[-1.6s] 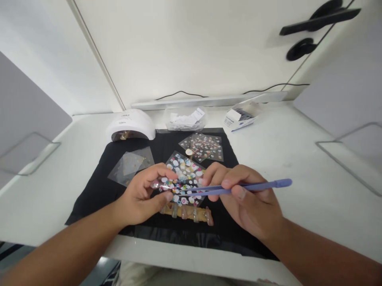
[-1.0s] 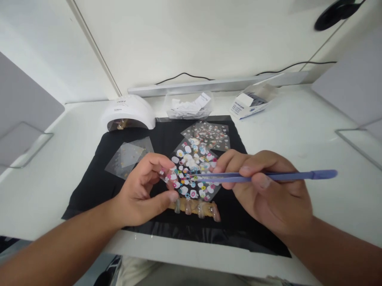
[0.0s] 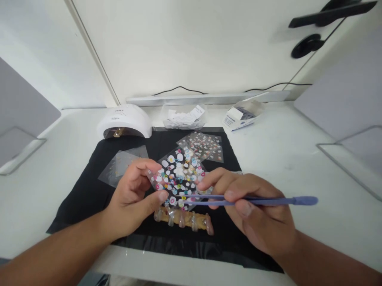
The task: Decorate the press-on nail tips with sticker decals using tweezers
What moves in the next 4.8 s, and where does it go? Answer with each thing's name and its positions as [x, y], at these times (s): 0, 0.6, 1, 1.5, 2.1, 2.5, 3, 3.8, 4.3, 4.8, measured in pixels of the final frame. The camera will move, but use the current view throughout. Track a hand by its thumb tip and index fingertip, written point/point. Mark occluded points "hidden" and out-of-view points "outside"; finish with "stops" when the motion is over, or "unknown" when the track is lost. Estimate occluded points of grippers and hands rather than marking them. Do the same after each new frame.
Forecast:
purple tweezers: [249, 201] [240, 213] [243, 216] [244, 218] [244, 219] [252, 227] [254, 227] [249, 220] [244, 223] [243, 224]
colorful sticker sheet: [178, 179] [172, 180] [172, 191] [170, 199] [169, 202] [174, 197] [174, 199] [175, 196] [176, 202] [176, 204]
left hand: [166, 192]/[161, 172] [158, 180]/[159, 175] [159, 190]/[163, 176] [159, 193]/[164, 178] [163, 198]/[168, 181] [170, 199]/[170, 177] [169, 205]/[177, 192] [172, 201]/[176, 194] [172, 206]/[177, 202] [172, 208]/[177, 204]
right hand: [239, 201]/[228, 204] [232, 216]/[219, 218] [231, 222]/[217, 222] [230, 223]/[212, 223] [229, 221]/[213, 219] [239, 234]/[217, 229] [237, 235]/[221, 232] [245, 227]/[227, 214] [243, 231]/[221, 221] [243, 235]/[219, 220]

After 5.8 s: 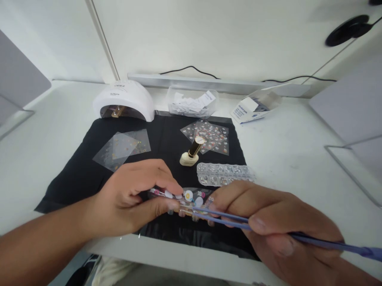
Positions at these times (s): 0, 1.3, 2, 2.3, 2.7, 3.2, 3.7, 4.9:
purple tweezers: [282, 234] [281, 223] [282, 222] [281, 225] [283, 220] [285, 203] [324, 240] [220, 256]
colorful sticker sheet: [186, 199] [179, 210] [180, 216] [180, 216] [176, 198] [163, 154] [159, 146] [148, 151]
small pink sticker decal: hidden hidden [181, 201] [181, 202] [182, 204] [186, 190] [187, 204] [160, 204]
left hand: [180, 201]/[187, 198] [178, 202]/[182, 196] [175, 194]/[183, 194] [175, 192]/[182, 191] [170, 178]/[177, 175] [160, 137]/[152, 141] [155, 136]/[153, 130] [151, 206]/[163, 183]
right hand: [282, 250]/[251, 231] [268, 219]/[249, 214] [265, 225]/[246, 216] [265, 230]/[244, 217] [269, 216]/[254, 211] [265, 193]/[257, 192] [299, 217]/[276, 216] [206, 232]/[191, 227]

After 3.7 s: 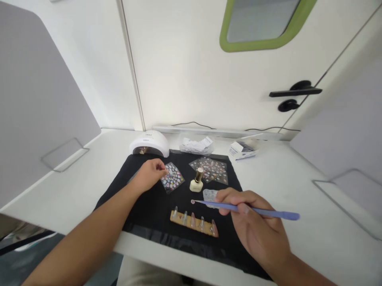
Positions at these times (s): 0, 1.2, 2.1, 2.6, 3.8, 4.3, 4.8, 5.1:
purple tweezers: [246, 210] [217, 250] [215, 247] [215, 248] [218, 251] [217, 254] [214, 263] [210, 258]
small pink sticker decal: [193, 202] [174, 219] [172, 219] [171, 219] [176, 221] [171, 222] [166, 227] [165, 226]
left hand: [168, 169]/[166, 164] [167, 223]/[176, 204] [166, 221]/[176, 207] [166, 221]/[175, 207] [174, 220]/[173, 221] [172, 215]/[167, 224] [160, 222]/[161, 229] [160, 223]/[161, 230]
right hand: [238, 202]/[230, 203] [208, 239]/[197, 232] [205, 238]/[196, 233] [205, 237]/[196, 234] [215, 247]/[204, 244] [212, 252]/[202, 243] [204, 259]/[196, 248] [202, 257]/[192, 243]

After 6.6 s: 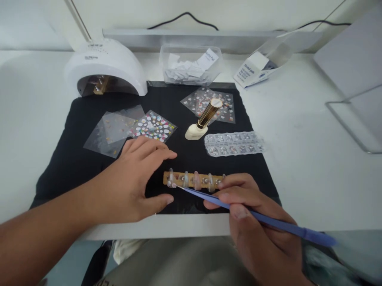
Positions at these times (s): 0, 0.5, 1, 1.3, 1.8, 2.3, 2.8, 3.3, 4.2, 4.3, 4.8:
purple tweezers: [254, 214] [253, 212] [252, 211] [253, 211] [252, 210] [252, 212] [253, 213] [275, 215] [293, 217] [294, 217] [296, 212]
left hand: [167, 189]/[176, 158] [166, 190]/[177, 162] [164, 189]/[177, 164] [165, 189]/[176, 164] [167, 190]/[174, 166] [165, 191]/[176, 166] [162, 196]/[175, 189] [163, 196]/[179, 190] [160, 179]/[180, 188] [161, 179]/[179, 188] [157, 167]/[177, 173]
right hand: [229, 198]/[218, 199] [228, 197]/[215, 198] [226, 194]/[213, 198] [229, 197]/[216, 199] [227, 197]/[215, 198] [226, 196]/[214, 200] [224, 196]/[212, 197] [257, 199]/[249, 195] [283, 204]/[276, 200] [282, 204]/[274, 199] [288, 201]/[280, 198]

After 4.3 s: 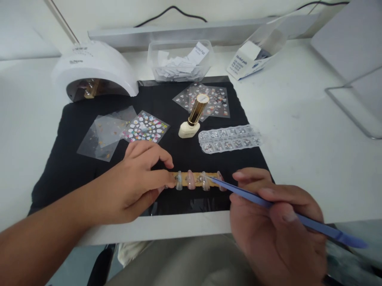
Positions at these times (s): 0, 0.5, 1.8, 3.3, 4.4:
purple tweezers: [285, 211] [288, 206] hidden [356, 137] hidden
colorful sticker sheet: [146, 129] [146, 129] [147, 130] [154, 115] [196, 162]
left hand: [154, 179]/[173, 188] [149, 167]/[168, 173] [152, 138]/[137, 113] [154, 121]/[152, 96] [184, 155]/[163, 117]

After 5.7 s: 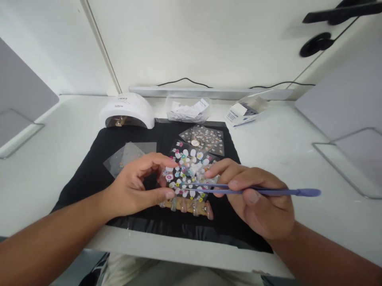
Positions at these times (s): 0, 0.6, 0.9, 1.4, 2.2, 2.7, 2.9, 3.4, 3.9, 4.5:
purple tweezers: [251, 191] [256, 189] [259, 196] [258, 198] [266, 213] [254, 210] [251, 208] [251, 206] stops
left hand: [172, 194]/[178, 168] [172, 195]/[181, 171] [174, 196]/[179, 179] [179, 199]/[177, 182] [175, 189]/[184, 175] [178, 189]/[187, 181] [178, 192]/[186, 184] [179, 194]/[186, 185] [179, 197]/[188, 185] [180, 196]/[185, 184]
right hand: [247, 192]/[231, 188] [251, 192]/[235, 187] [251, 200]/[235, 194] [247, 203]/[231, 196] [245, 215]/[228, 207] [241, 215]/[220, 209] [243, 215]/[221, 209] [246, 215]/[226, 205] [252, 215]/[231, 205] [252, 216]/[230, 205]

